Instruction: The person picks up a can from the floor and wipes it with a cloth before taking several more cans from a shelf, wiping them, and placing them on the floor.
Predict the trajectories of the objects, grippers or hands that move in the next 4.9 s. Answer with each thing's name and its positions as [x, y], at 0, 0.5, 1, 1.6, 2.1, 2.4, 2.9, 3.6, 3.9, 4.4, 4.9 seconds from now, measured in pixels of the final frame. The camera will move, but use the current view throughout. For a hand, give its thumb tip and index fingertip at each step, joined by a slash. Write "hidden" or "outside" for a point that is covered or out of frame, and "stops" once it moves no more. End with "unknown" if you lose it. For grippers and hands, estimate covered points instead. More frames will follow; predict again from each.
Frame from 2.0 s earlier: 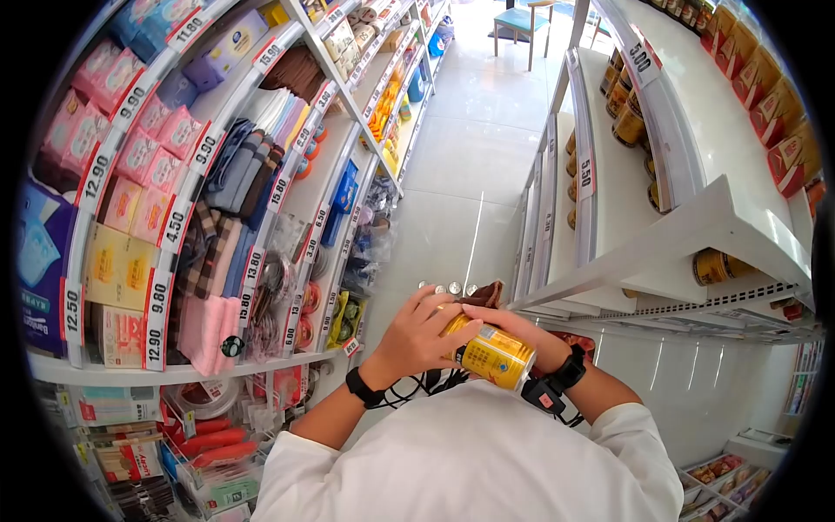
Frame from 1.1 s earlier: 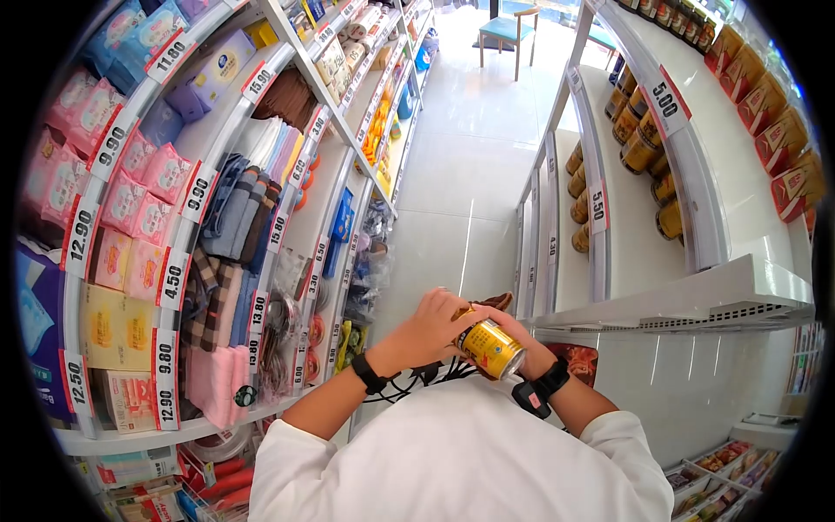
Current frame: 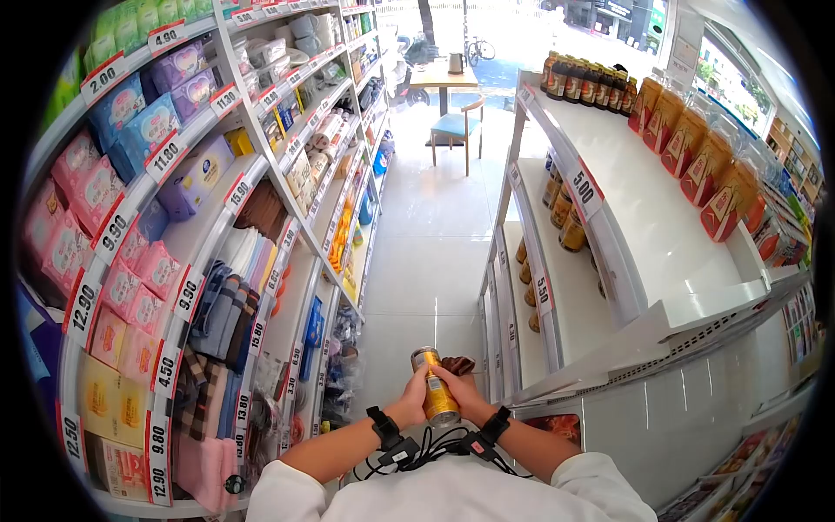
brown cloth: [458, 365] [436, 396] [446, 441] [459, 455] [464, 439] [462, 434] [464, 436] [459, 428] [495, 435] [608, 497] [662, 479]
stacked pair of gold cans: [434, 385] [412, 411] [404, 424] [418, 377] [420, 384] [419, 387] [423, 382] [410, 389] stops
gold Red Bull can: hidden hidden hidden hidden hidden hidden hidden hidden hidden [681, 328] [681, 306]
left hand: [426, 360]/[441, 370] [411, 385]/[424, 397] [403, 416]/[414, 427] [426, 369]/[424, 380] [419, 389]/[412, 388] [416, 390]/[410, 390] [426, 388]/[416, 389] [413, 374]/[415, 372] [463, 385]/[467, 379] [646, 372]/[644, 351] [689, 300]/[664, 272]
right hand: [434, 365]/[434, 365] [421, 387]/[427, 389] [443, 425]/[441, 430] [467, 445]/[453, 449] [474, 434]/[457, 437] [471, 429]/[455, 435] [471, 431]/[457, 434] [458, 417]/[455, 416] [484, 434]/[491, 428] [600, 494]/[609, 483] [664, 470]/[665, 461]

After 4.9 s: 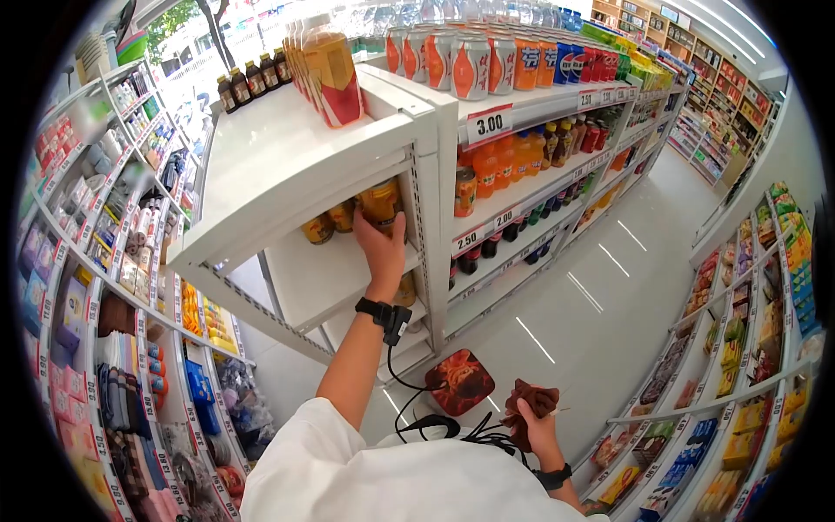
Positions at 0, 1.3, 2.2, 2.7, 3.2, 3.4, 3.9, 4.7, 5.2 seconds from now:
brown cloth: [530, 408] [515, 307] [549, 243] [565, 267] [557, 286] [563, 282] [594, 294] [587, 287] [588, 290]
gold Red Bull can: [380, 200] [440, 288] [516, 271] [526, 288] [537, 304] [537, 305] [544, 300] [549, 305] [526, 281]
gold Red Bull can: [386, 224] [470, 349] [509, 338] hidden hidden hidden hidden hidden [519, 343]
left hand: [402, 212]/[357, 202] [409, 315]/[454, 310] [501, 297]/[500, 296] [524, 321]/[496, 290] [531, 341]/[504, 303] [533, 340]/[504, 304] [534, 337]/[508, 298] [542, 341]/[519, 303] [524, 319]/[499, 291]
right hand: [521, 399]/[525, 386] [505, 302]/[498, 297] [542, 237]/[540, 234] [548, 274]/[544, 260] [549, 285]/[546, 273] [552, 281]/[549, 262] [581, 298]/[575, 282] [574, 281]/[569, 267] [575, 298]/[576, 284]

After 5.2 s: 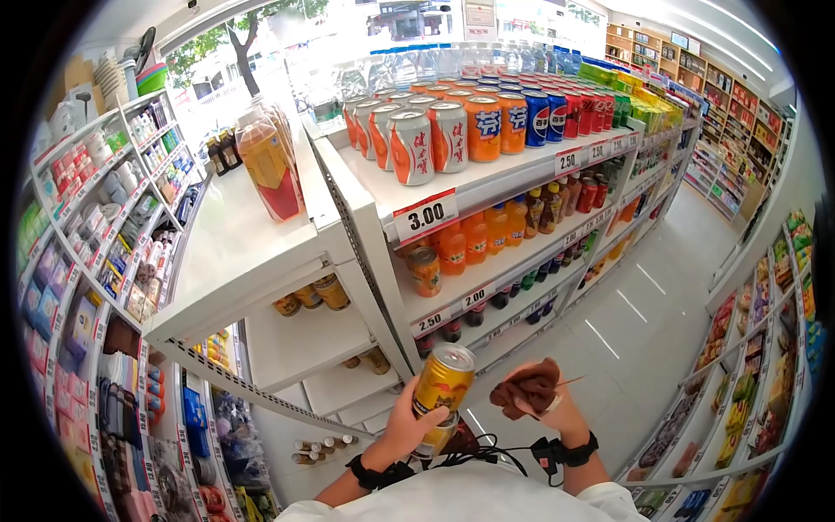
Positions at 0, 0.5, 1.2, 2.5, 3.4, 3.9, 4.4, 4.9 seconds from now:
brown cloth: [526, 389] [468, 416] [535, 399] [528, 393] [540, 380] [520, 377] [536, 392] [513, 420]
gold Red Bull can: [444, 380] [432, 349] [410, 363] [455, 414] hidden hidden hidden hidden
gold Red Bull can: [436, 435] [445, 396] [490, 397] [476, 372] [466, 386] [475, 393] [477, 396] [471, 445]
left hand: [452, 409]/[437, 376] [439, 369]/[427, 350] [415, 385]/[413, 353] [483, 426]/[457, 366] [473, 420]/[453, 369] [480, 416]/[464, 376] [482, 418]/[463, 380] [478, 462]/[451, 435]
right hand: [510, 396]/[512, 381] [440, 425]/[457, 378] [492, 416]/[515, 401] [482, 390]/[501, 353] [514, 380]/[519, 349] [506, 375]/[503, 359] [527, 400]/[516, 389] [508, 421]/[500, 410]

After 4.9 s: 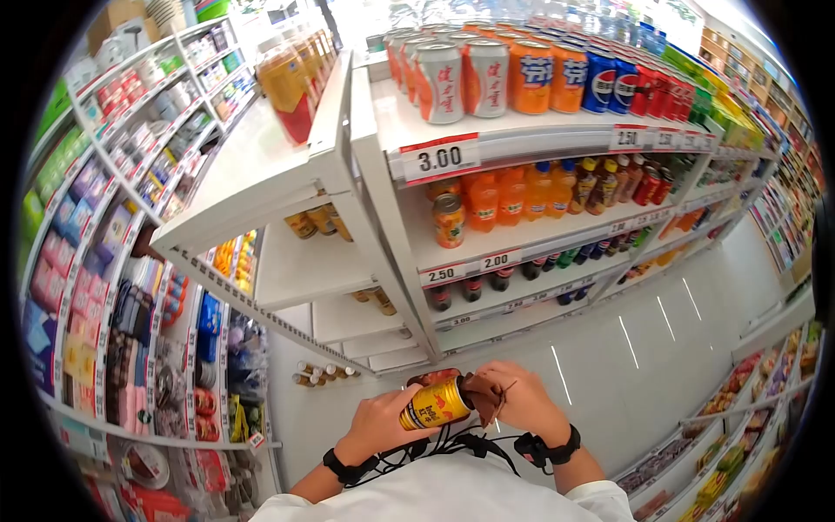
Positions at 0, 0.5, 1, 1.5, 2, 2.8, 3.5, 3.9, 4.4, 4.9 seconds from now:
brown cloth: [484, 395] [377, 426] [238, 458] [206, 455] [233, 427] [219, 377] [215, 318] [236, 354] [303, 364] [316, 386]
gold Red Bull can: hidden hidden hidden hidden hidden hidden [193, 302] [226, 310] [275, 334] [293, 356]
gold Red Bull can: [436, 405] [318, 455] [195, 465] [183, 471] [163, 404] [189, 342] [188, 316] [222, 322] [270, 343] [287, 365]
left hand: [437, 425]/[420, 386] [366, 463]/[337, 433] [250, 478]/[229, 457] [228, 482]/[209, 466] [202, 422]/[177, 400] [213, 364]/[208, 337] [209, 340]/[213, 321] [240, 330]/[250, 331] [289, 353]/[295, 355] [306, 376]/[309, 384]
right hand: [480, 394]/[475, 379] [369, 429]/[356, 413] [238, 462]/[225, 448] [207, 460]/[202, 460] [214, 386]/[214, 404] [220, 334]/[208, 351] [213, 313]/[214, 321] [252, 331]/[247, 335] [297, 358]/[293, 364] [309, 379]/[312, 387]

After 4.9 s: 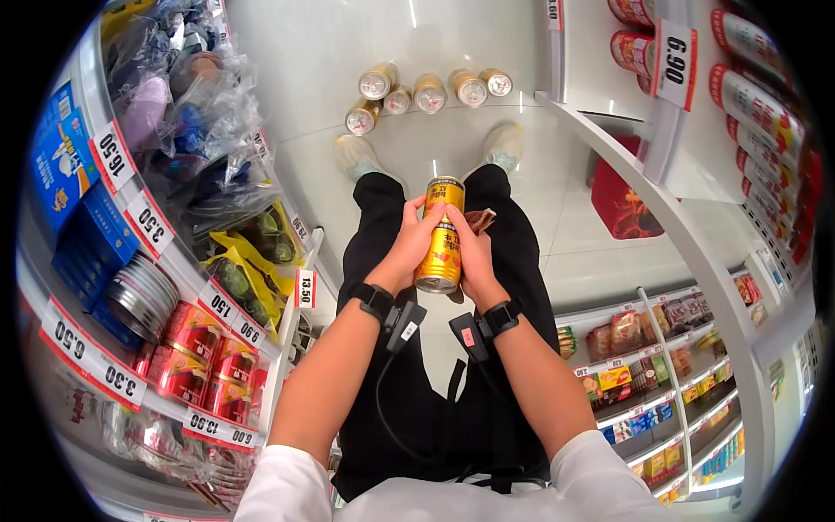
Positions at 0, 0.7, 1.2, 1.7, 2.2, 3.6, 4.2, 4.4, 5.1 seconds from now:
brown cloth: [479, 222] [478, 205] [465, 194] [458, 194] [460, 270] [690, 505] [739, 474] [753, 465] [763, 449]
gold Red Bull can: [444, 202] [409, 132] [392, 119] [388, 121] [346, 120] hidden hidden hidden hidden
gold Red Bull can: [440, 257] [409, 159] [388, 138] [385, 138] [347, 143] hidden hidden hidden hidden
left hand: [441, 197]/[431, 195] [405, 133]/[405, 136] [379, 123]/[398, 125] [372, 127]/[392, 128] [305, 168]/[313, 165] unknown
right hand: [452, 206]/[450, 213] [489, 167]/[484, 177] [471, 157]/[466, 168] [466, 157]/[455, 166] [481, 204]/[449, 237] [700, 506]/[704, 496] [751, 473]/[755, 462] unknown

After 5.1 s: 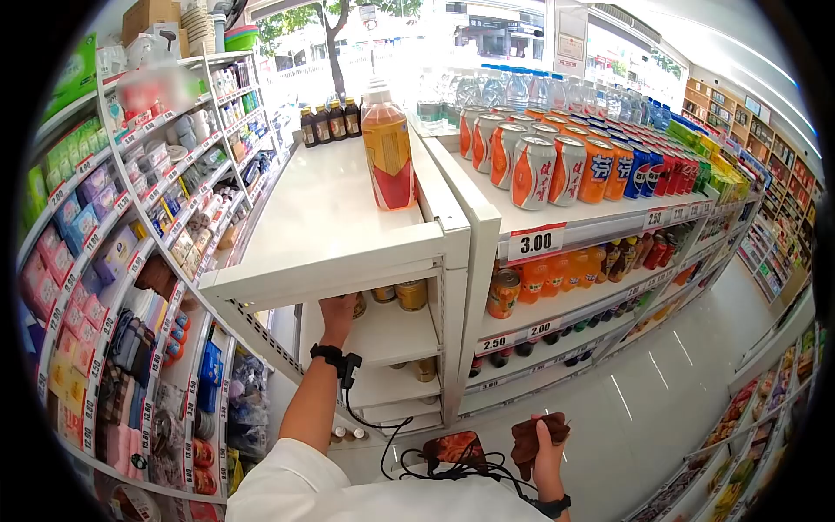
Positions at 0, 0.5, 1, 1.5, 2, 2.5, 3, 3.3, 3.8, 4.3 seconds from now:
brown cloth: [536, 440] [533, 445] [497, 421] [456, 422] [533, 401] [499, 417] [555, 411] [526, 424] [475, 420] [500, 437]
gold Red Bull can: hidden hidden [361, 367] [433, 379] [468, 404] [450, 408] [455, 405] [449, 392] [443, 362] [424, 352]
gold Red Bull can: [356, 305] [353, 317] [373, 420] [426, 446] hidden hidden hidden [437, 426] [452, 412] [468, 414]
left hand: [358, 281]/[347, 273] [335, 283]/[329, 280] [347, 369]/[380, 384] [425, 392]/[438, 388] [471, 442]/[461, 386] [459, 435]/[449, 384] [456, 439]/[447, 383] [452, 434]/[440, 376] [459, 386]/[445, 359] [415, 363]/[446, 355]
right hand: [541, 420]/[537, 416] [541, 426]/[539, 421] [499, 402]/[495, 396] [439, 425]/[449, 393] [506, 389]/[509, 377] [479, 415]/[479, 389] [530, 411]/[534, 404] [503, 421]/[506, 416] [439, 437]/[465, 394] [451, 439]/[482, 395]

